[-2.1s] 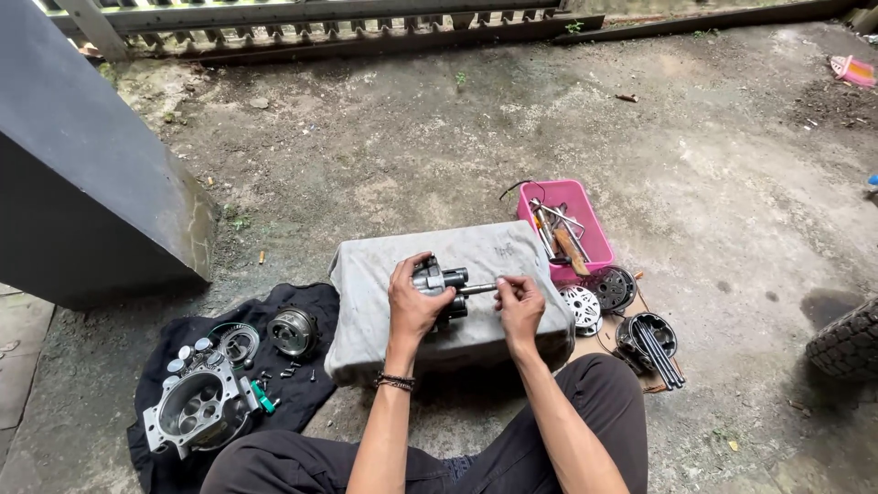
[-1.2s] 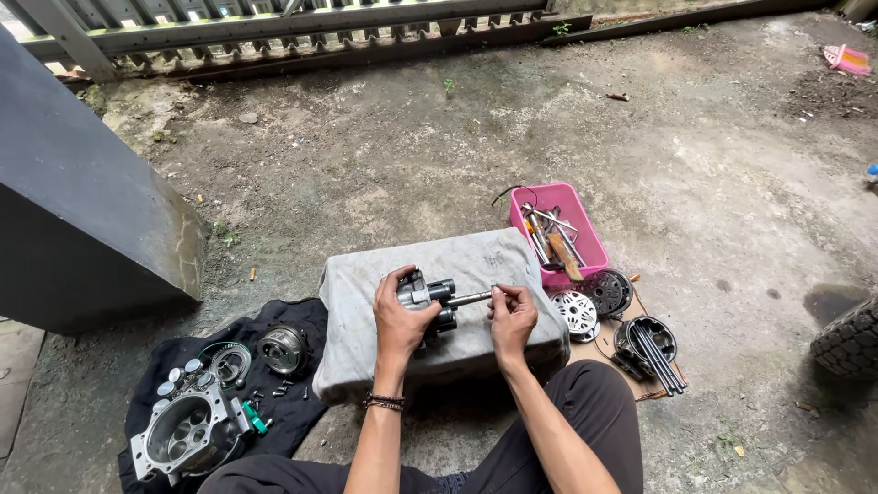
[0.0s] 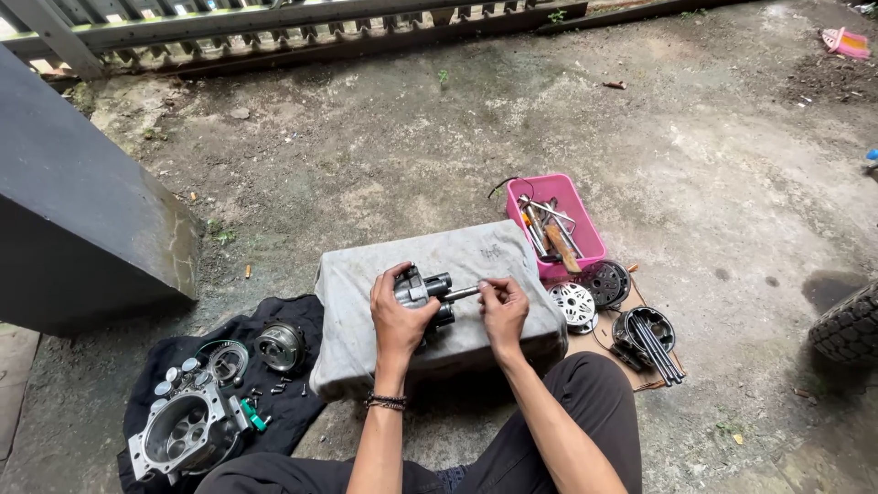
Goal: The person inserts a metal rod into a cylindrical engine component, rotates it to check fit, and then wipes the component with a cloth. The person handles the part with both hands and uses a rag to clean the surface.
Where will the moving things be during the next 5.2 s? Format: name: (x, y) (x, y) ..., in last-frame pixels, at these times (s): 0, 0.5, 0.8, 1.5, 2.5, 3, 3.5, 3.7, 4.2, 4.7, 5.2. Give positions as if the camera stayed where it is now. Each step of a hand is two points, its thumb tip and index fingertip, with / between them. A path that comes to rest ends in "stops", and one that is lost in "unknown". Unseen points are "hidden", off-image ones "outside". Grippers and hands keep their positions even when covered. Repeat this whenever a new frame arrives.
cylindrical engine component with metal shaft: (420, 296) (419, 298) (420, 297) (402, 301) (401, 296) (413, 302) (417, 308) stops
left hand: (436, 302)/(412, 264) (434, 303)/(410, 264) (434, 303)/(410, 264) (406, 298)/(382, 263) (404, 320)/(371, 270) (421, 318)/(391, 271) (429, 321)/(383, 268) (434, 322)/(387, 269) (443, 322)/(393, 278) (444, 319)/(391, 288) (443, 316)/(392, 295)
right hand: (482, 284)/(485, 282) (510, 300)/(510, 295) (504, 303)/(505, 271) (465, 294)/(464, 281) (456, 254)/(455, 259) (474, 269)/(476, 270) (463, 287)/(466, 284) stops

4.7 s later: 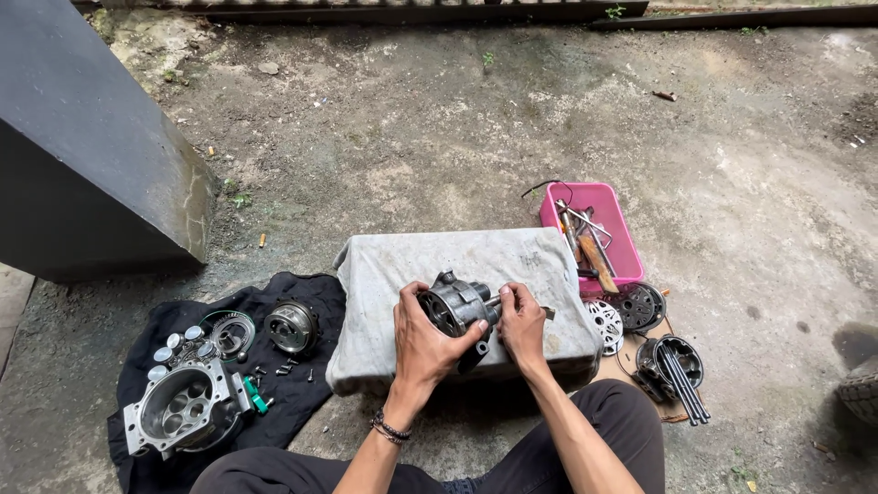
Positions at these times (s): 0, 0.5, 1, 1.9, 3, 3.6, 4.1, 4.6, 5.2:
cylindrical engine component with metal shaft: (457, 309) (455, 308) (456, 305) (457, 316) (493, 304) (494, 308) (491, 312) (487, 325) (493, 326)
left hand: (485, 329)/(429, 287) (484, 325)/(429, 295) (481, 319)/(424, 295) (457, 303)/(425, 266) (456, 314)/(455, 272) (462, 322)/(454, 281) (464, 307)/(459, 285) (467, 302)/(469, 293) (472, 308)/(469, 295)
right hand: (505, 291)/(498, 296) (505, 291)/(497, 297) (506, 290)/(497, 295) (494, 311)/(493, 286) (532, 306)/(513, 289) (532, 306)/(516, 301) (532, 311)/(505, 295) (522, 310)/(499, 311) (522, 308)/(503, 316)

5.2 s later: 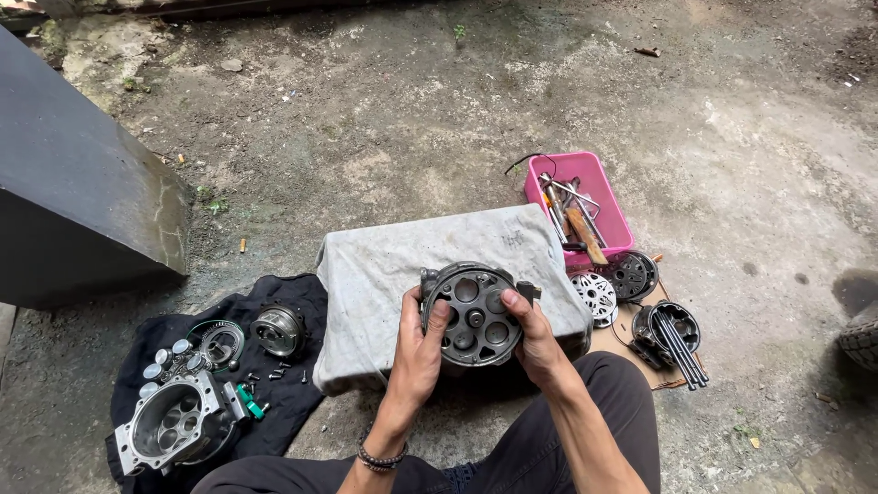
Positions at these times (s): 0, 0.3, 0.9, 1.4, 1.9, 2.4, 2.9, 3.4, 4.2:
cylindrical engine component with metal shaft: (475, 316) (475, 314) (471, 317) (471, 324) (469, 324) (470, 325) (469, 328) (463, 327) (447, 315)
left hand: (449, 300)/(448, 286) (435, 299)/(449, 287) (423, 314)/(449, 288) (426, 322)/(444, 284) (423, 324)/(439, 283) (427, 324)/(438, 283) (435, 324)/(437, 286) (420, 318)/(436, 284) (414, 293)/(423, 276)
right hand: (505, 293)/(487, 302) (512, 289)/(486, 300) (525, 288)/(484, 287) (523, 302)/(492, 306) (521, 302)/(493, 307) (522, 303)/(488, 299) (522, 321)/(489, 284) (507, 328)/(479, 282) (464, 317)/(463, 310)

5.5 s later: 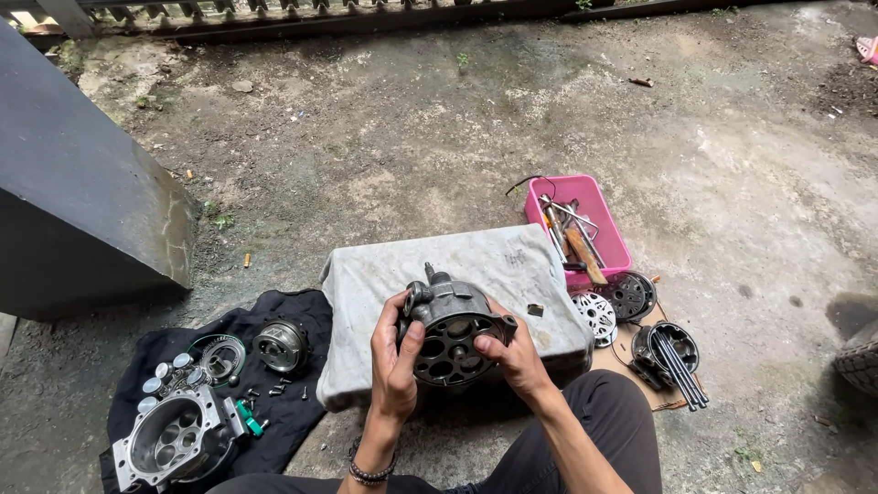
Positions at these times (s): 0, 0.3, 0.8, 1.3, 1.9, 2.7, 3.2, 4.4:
cylindrical engine component with metal shaft: (453, 333) (454, 333) (447, 353) (448, 333) (438, 321) (438, 329) (457, 326) (487, 305)
left hand: (420, 328)/(426, 291) (417, 331)/(432, 296) (378, 346)/(429, 281) (439, 341)/(442, 280) (404, 319)/(426, 277) (403, 308)/(417, 286) (419, 314)/(426, 292) (529, 360)/(527, 339)
right hand: (475, 341)/(459, 296) (469, 360)/(475, 290) (455, 390)/(470, 315) (486, 353)/(472, 332) (467, 346)/(452, 309) (488, 349)/(446, 313) (469, 369)/(464, 311) (612, 283)/(612, 276)

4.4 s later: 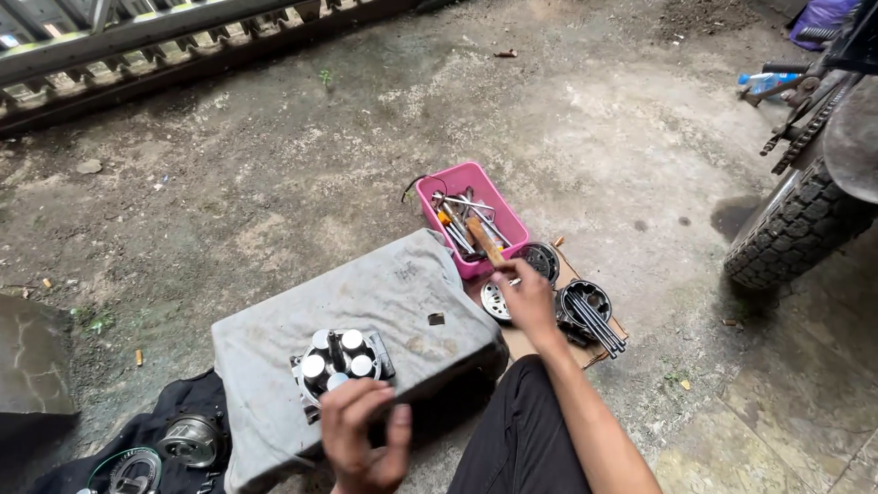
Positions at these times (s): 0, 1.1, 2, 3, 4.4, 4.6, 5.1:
cylindrical engine component with metal shaft: (340, 368) (304, 386) (321, 398) (316, 404) (346, 367) (353, 362) (342, 350)
black-handled screwdriver: hidden (502, 252) (406, 346) (421, 377) (403, 330) stops
left hand: (402, 409)/(390, 391) (296, 394)/(307, 388) (256, 379)/(290, 369) (271, 367)/(296, 368) (280, 351)/(302, 352) (303, 347)/(315, 349) (231, 454)/(204, 439)
right hand: (499, 278)/(499, 269) (519, 248)/(514, 253) (438, 342)/(436, 329) (452, 384)/(460, 366) (391, 338)/(383, 336) (398, 332)/(387, 325) (398, 335)/(388, 326)

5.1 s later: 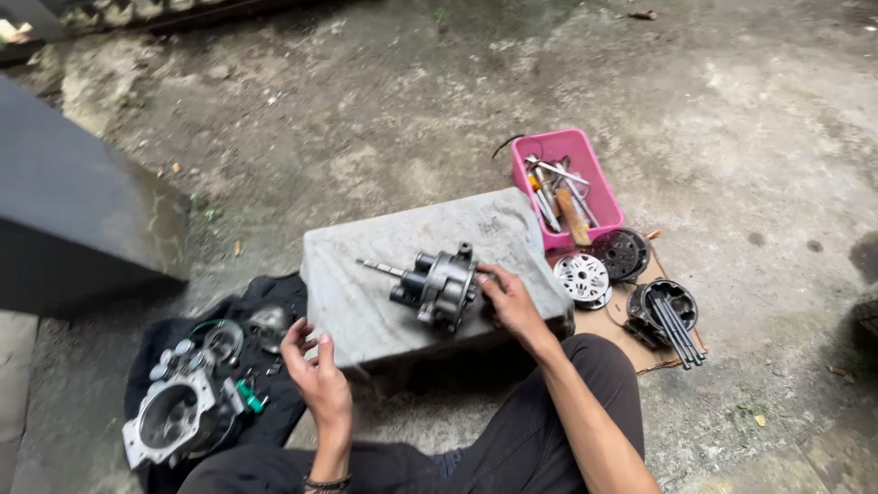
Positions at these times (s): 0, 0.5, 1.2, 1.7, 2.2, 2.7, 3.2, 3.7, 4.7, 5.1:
cylindrical engine component with metal shaft: (439, 287) (439, 287) (439, 287) (439, 287) (439, 287) (439, 287) (439, 287) (439, 287) (439, 287) (454, 275)
black-handled screwdriver: (487, 279) (490, 277) (505, 328) (513, 332) (488, 362) (512, 371) (503, 424) (482, 393) (493, 323) (473, 324)
light grey cloth: (428, 279) (433, 280) (429, 297) (443, 282) (441, 271) (446, 275) (445, 277) (445, 276) (453, 266) (453, 271)
left hand: (325, 340)/(306, 321) (328, 367)/(323, 365) (383, 391)/(391, 389) (420, 365)/(438, 354) (434, 334)/(437, 320) (416, 344)/(420, 333) (421, 337)/(425, 332) (440, 357)/(425, 333) (451, 252)/(414, 216) (451, 255)/(448, 242)
right hand: (483, 281)/(474, 271) (477, 282)/(475, 270) (504, 293)/(493, 295) (527, 340)/(536, 321) (489, 374)/(498, 367) (531, 382)/(513, 383) (513, 418)/(517, 442) (487, 385)/(471, 384) (483, 328)/(484, 315) (468, 331)/(468, 322)

